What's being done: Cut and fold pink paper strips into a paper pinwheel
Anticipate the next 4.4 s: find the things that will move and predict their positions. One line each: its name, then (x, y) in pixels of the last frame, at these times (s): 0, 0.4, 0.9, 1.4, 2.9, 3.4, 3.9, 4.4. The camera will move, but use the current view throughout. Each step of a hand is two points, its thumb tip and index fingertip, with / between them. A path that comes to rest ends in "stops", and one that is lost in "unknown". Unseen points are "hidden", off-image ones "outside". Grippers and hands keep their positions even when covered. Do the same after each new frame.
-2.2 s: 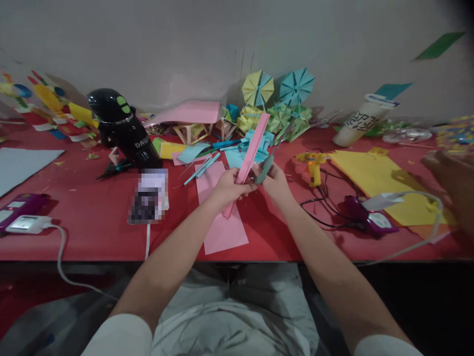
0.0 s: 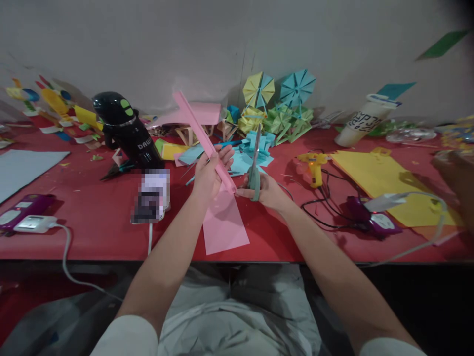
folded pink paper strip: (206, 142) (214, 138) (236, 121) (243, 128) (211, 103) (199, 123) (204, 123) (207, 121)
green-handled scissors: (256, 167) (257, 164) (269, 161) (278, 156) (259, 168) (255, 187) stops
left hand: (218, 149)/(221, 146) (233, 154)/(235, 149) (247, 171)/(245, 176) (233, 172)/(232, 155) (234, 159)/(230, 161) (231, 155)/(227, 157) (237, 159)/(232, 160) (237, 160)/(232, 161)
right hand: (236, 195)/(247, 182) (237, 190)/(248, 179) (244, 178)/(258, 172) (251, 172)/(262, 168) (247, 183)/(259, 183) (252, 195)/(267, 201) (252, 196)/(264, 202) (252, 196)/(262, 202)

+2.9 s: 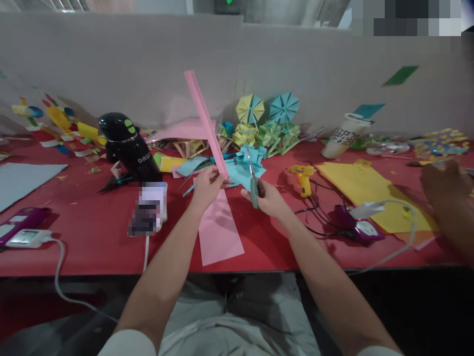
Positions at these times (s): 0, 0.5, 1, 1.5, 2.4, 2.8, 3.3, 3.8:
folded pink paper strip: (207, 124) (196, 140) (202, 141) (204, 139) (207, 140) stops
green-handled scissors: (253, 180) (249, 198) stops
right hand: (241, 195)/(253, 194) (247, 206)/(261, 211) (247, 207)/(258, 212) (246, 206)/(256, 213) stops

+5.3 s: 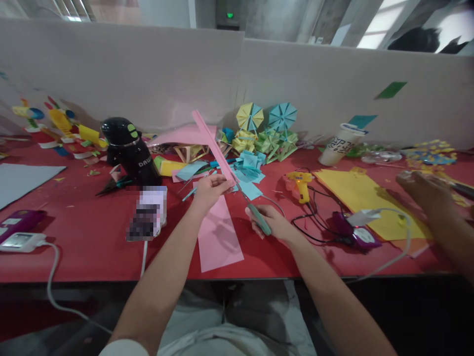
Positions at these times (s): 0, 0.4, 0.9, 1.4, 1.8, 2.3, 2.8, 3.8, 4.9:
folded pink paper strip: (215, 148) (214, 147) (218, 149) (219, 150) (219, 151) (218, 150) (224, 153) (214, 160) (216, 161)
left hand: (238, 182)/(232, 181) (238, 182)/(231, 181) (240, 184)/(234, 183) (240, 185)/(234, 184) (240, 185)/(235, 185) (240, 185)/(234, 185) (242, 189)/(237, 189) (229, 174)/(223, 180) (229, 176)/(225, 180)

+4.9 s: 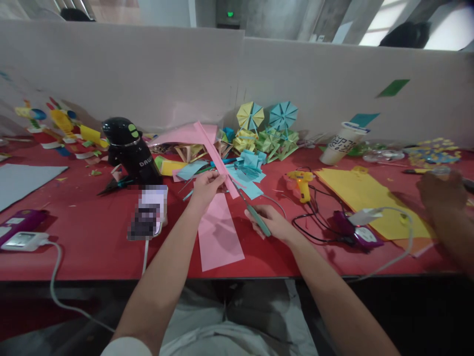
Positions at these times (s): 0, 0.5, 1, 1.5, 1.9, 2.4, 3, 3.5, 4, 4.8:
folded pink paper strip: (217, 160) (217, 161) (218, 161) (220, 162) (220, 162) (222, 163) (223, 164) (223, 163) (225, 165) (224, 169)
left hand: (229, 175)/(225, 179) (231, 176)/(227, 181) (230, 176)/(227, 181) (233, 177)/(228, 183) (232, 177)/(228, 183) (234, 178)/(228, 184) (235, 180)/(229, 185) (235, 180)/(230, 186) (238, 182)/(231, 187) (234, 177)/(228, 184)

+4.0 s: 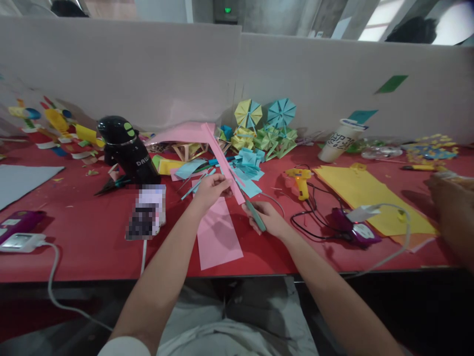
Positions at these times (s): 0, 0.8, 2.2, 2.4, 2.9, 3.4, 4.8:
folded pink paper strip: (223, 163) (222, 168) (220, 167) (220, 166) (221, 166) (222, 168) (226, 172)

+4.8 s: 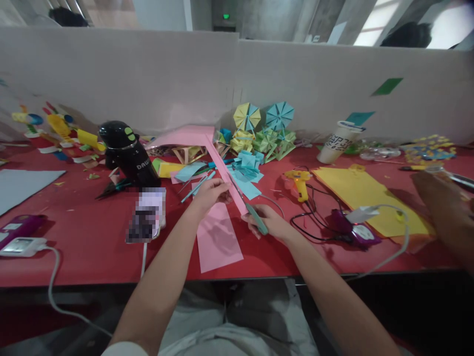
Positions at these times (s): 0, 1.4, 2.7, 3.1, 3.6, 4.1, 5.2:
folded pink paper strip: (225, 175) (225, 178) (225, 177) (226, 181) (229, 183) stops
right hand: (240, 218)/(250, 221) (242, 217)/(250, 222) (246, 214)/(251, 219) (246, 213)/(252, 218) (248, 209)/(248, 218) (248, 211)/(250, 222) (244, 212)/(249, 224)

